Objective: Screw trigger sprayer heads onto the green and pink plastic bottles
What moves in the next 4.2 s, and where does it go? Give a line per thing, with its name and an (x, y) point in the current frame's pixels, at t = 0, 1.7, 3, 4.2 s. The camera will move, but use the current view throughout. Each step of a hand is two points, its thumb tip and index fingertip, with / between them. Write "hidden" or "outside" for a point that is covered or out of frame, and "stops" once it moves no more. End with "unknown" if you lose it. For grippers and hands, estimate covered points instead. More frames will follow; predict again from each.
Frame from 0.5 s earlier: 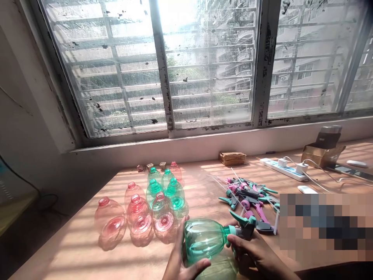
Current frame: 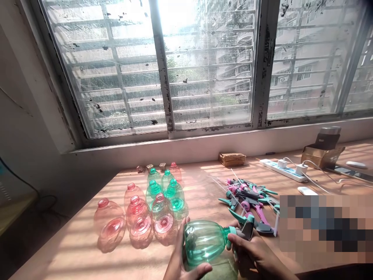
left hand: (202, 264)/(183, 218) (200, 261)/(184, 219) (209, 262)/(186, 217) (206, 257)/(185, 216)
right hand: (230, 235)/(227, 232) (230, 240)/(225, 234) (232, 234)/(232, 239) (230, 238)/(230, 238)

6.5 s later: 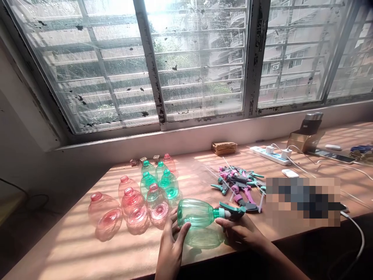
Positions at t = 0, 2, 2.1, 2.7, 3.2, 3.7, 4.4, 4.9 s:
left hand: (187, 221)/(184, 211) (188, 223)/(182, 214) (189, 224)/(182, 211) (191, 226)/(182, 209) (193, 228)/(179, 207) (191, 225)/(180, 207) (186, 224)/(181, 209) (187, 224)/(180, 208)

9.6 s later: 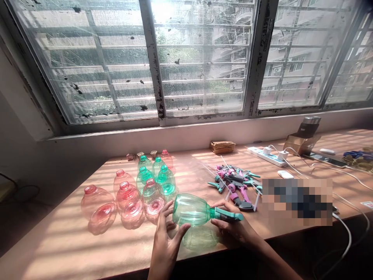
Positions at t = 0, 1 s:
teal and gray trigger sprayer head: (228, 215) (231, 208)

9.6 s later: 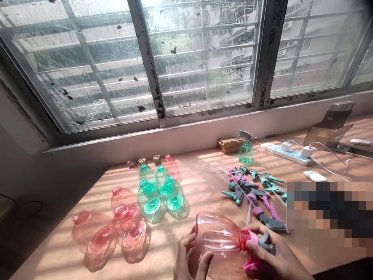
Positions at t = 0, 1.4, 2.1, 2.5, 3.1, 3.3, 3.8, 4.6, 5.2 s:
pink and gray trigger sprayer head: (259, 247) (256, 241) (253, 244) (255, 238) (254, 245) (255, 241) (255, 245) (256, 241) (255, 251)
right hand: (246, 239)/(245, 238) (243, 236)/(242, 227) (240, 243)/(241, 234) (242, 235)/(242, 230) (241, 244)/(240, 236) (243, 237)/(241, 230) (242, 245)/(241, 236) (245, 235)/(242, 228) (242, 249)/(241, 241)

